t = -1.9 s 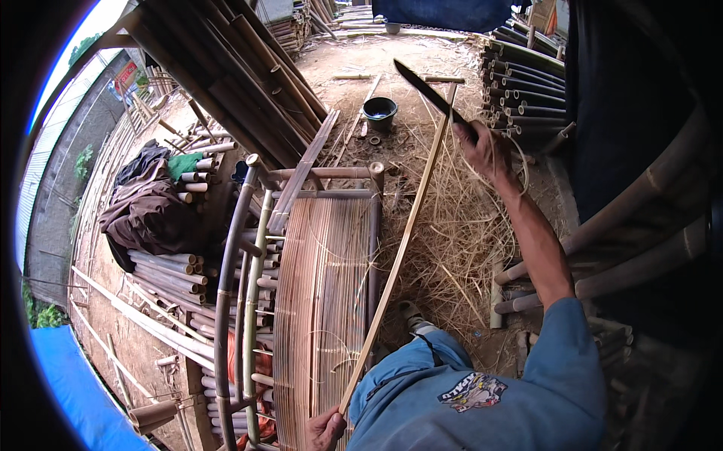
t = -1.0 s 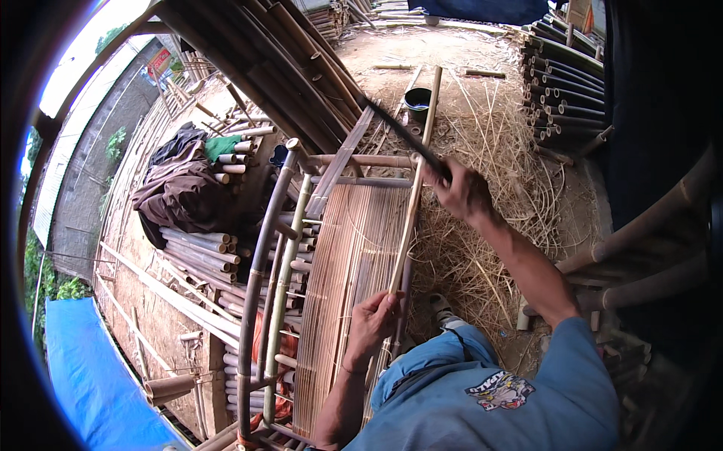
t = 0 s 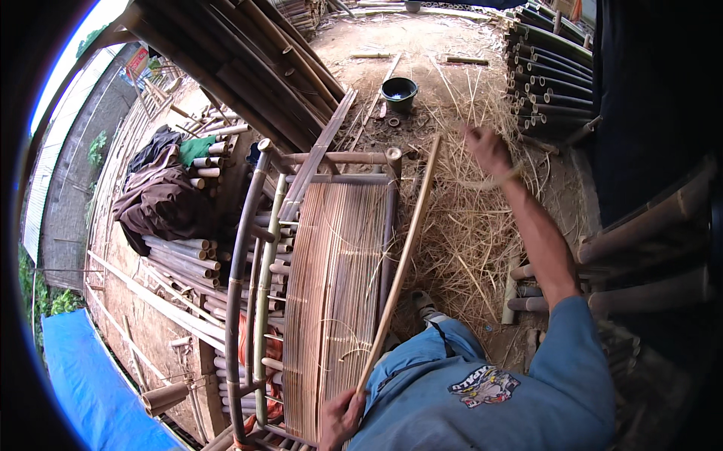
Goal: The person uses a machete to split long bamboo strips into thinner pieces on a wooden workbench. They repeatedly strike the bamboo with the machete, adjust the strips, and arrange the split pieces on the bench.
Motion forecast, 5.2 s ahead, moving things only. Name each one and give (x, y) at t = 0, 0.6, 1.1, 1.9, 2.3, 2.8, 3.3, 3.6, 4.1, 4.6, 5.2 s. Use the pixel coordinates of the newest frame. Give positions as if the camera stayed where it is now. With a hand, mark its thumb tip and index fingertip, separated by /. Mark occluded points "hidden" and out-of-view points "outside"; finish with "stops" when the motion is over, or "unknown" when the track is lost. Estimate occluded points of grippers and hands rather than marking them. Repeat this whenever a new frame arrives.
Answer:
machete: (355, 238) (342, 271) (380, 189) (303, 299) (352, 168) (380, 148) (523, 28) (346, 251) (404, 117) (369, 238) (344, 323)
pale bamboo strip: (407, 257) (171, 326) (307, 287) (297, 213) (337, 223) (369, 212) (344, 213) (328, 209) (397, 195) (354, 210) (189, 398)
right hand: (463, 124)/(474, 149) (350, 301)/(350, 304) (355, 199)/(357, 210) (314, 315)/(331, 287) (357, 191)/(384, 178) (392, 171)/(413, 166) (534, 50)/(543, 67) (361, 273)/(385, 255) (422, 148)/(437, 150) (494, 44)/(504, 65) (343, 334)/(353, 333)

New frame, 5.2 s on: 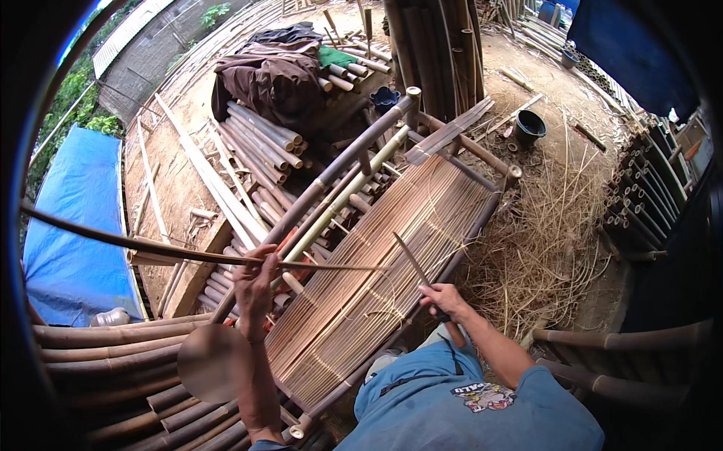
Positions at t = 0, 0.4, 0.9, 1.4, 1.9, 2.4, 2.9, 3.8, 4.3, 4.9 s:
machete: (424, 280) (369, 255) (398, 182) (400, 181) (340, 254) (341, 240) (339, 240) (349, 260) (351, 261) (373, 254)
pale bamboo strip: (226, 259) (333, 296) (356, 282) (337, 287) (328, 295) (330, 296) (333, 296) (329, 298) (327, 295) (346, 283)
left hand: (271, 256)/(272, 246) (295, 290)/(299, 283) (224, 354)/(230, 345) (238, 325)/(241, 323) (282, 319)/(279, 327) (281, 314)/(269, 323) (284, 316)/(273, 326) (257, 347)/(254, 337) (254, 334)/(255, 336) (295, 305)/(297, 307)
right hand: (420, 288)/(422, 294) (363, 236)/(362, 240) (393, 184)/(394, 188) (395, 182)/(401, 183) (355, 248)/(338, 243) (351, 238)/(342, 238) (349, 237)/(343, 238) (367, 260)/(348, 257) (368, 265)/(351, 258) (387, 263)/(373, 252)

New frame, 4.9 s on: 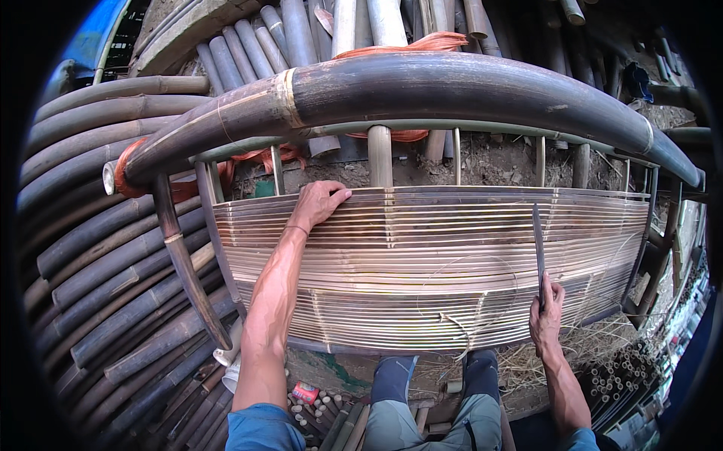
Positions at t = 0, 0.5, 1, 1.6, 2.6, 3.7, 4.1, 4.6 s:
machete: (540, 265) (562, 245) (596, 281) (632, 215) (633, 333) outside outside hidden
pale bamboo strip: (429, 189) (436, 184) (497, 183) (497, 183) hidden hidden hidden hidden
left hand: (348, 193)/(346, 193) (392, 196)/(379, 201) (494, 200)/(482, 161) (512, 227)/(508, 185) (624, 441)/(624, 441) unknown
right hand: (540, 300)/(547, 271) (560, 279)/(569, 254) (585, 299)/(597, 280) (628, 225)/(629, 221) (615, 350)/(631, 345) outside outside unknown

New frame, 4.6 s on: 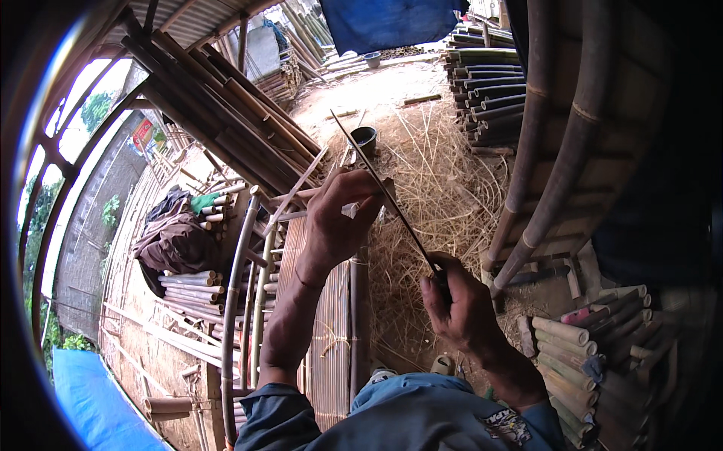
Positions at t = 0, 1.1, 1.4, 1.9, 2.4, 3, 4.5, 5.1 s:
machete: (401, 216) (440, 182) (429, 190) (418, 166) (351, 146) (327, 190) (359, 257) (402, 283)
dark-skinned bamboo strip: (382, 194) (405, 167) (402, 172) (393, 156) (351, 154) (287, 180) (310, 213) (331, 225)
thin pale bamboo sliver: hidden hidden hidden hidden hidden (263, 208) (280, 249) (293, 273)
left hand: (377, 198)/(374, 181) (549, 79)/(531, 36) (457, 79)/(447, 63) (407, 111)/(396, 100) (325, 81)/(319, 87) (281, 162)/(279, 162) (314, 197)/(309, 201) (344, 198)/(331, 192)
right hand: (425, 283)/(430, 263) (440, 202)/(446, 206) (437, 220)/(444, 221) (417, 193)/(431, 195) (350, 158)/(367, 163) (327, 210)/(344, 207) (357, 272)/(369, 272) (405, 304)/(415, 304)

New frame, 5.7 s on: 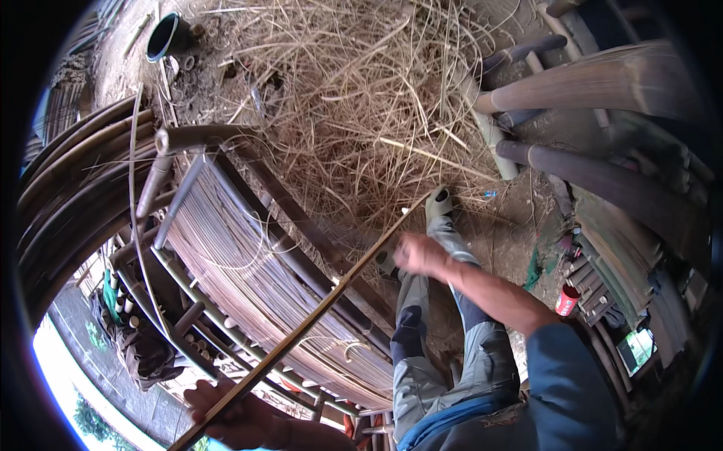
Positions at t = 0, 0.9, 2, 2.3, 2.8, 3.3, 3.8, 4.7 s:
machete: (373, 242) (381, 292) (214, 416) (183, 437) outside outside hidden hidden
dark-skinned bamboo strip: (311, 319) (327, 414) (318, 449) outside outside outside (142, 435) (153, 349)
thin pale bamboo sliver: (281, 380) (328, 375) (329, 331) stops
left hand: (202, 427)/(201, 411) outside outside outside outside outside outside outside
right hand: (397, 254)/(406, 251) (394, 321)/(408, 325) (209, 412)/(227, 403) (183, 433)/(196, 423) outside outside unknown

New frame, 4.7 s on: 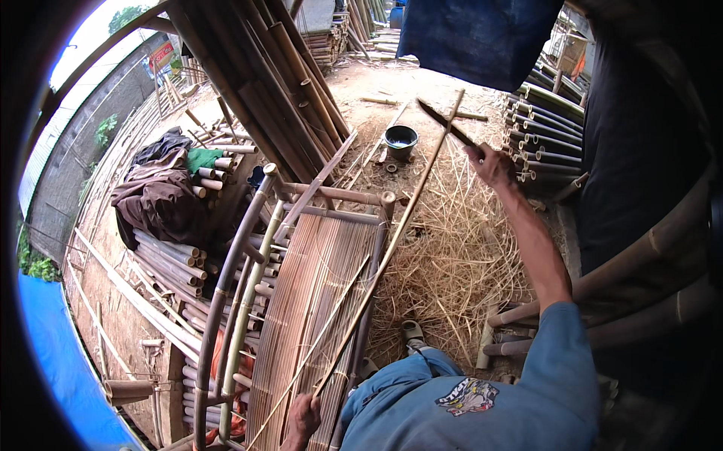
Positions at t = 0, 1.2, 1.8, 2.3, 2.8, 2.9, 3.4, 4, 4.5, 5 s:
machete: (458, 133) (423, 214) (470, 166) (447, 192) (514, 114) (505, 135) (457, 226) (437, 292) (431, 342) (462, 354)
dark-skinned bamboo strip: (395, 242) (423, 216) (440, 227) (427, 231) (424, 263) (417, 265) (425, 266) (283, 299) (234, 362) (316, 293)
left hand: (316, 401)/(314, 400) (393, 282)/(401, 279) (370, 358)/(376, 350) (343, 394)/(349, 385) (312, 414)/(322, 423) (300, 421)/(308, 430) (371, 343)/(383, 349) (172, 372)/(193, 344) unknown
right hand: (466, 151)/(477, 157) (430, 242)/(438, 246) (478, 188)/(484, 199) (465, 200)/(473, 201) (522, 131)/(530, 142) (560, 116)/(566, 142) (445, 224)/(443, 238) (447, 264)/(442, 272) (439, 317)/(432, 323) (457, 345)/(454, 353)

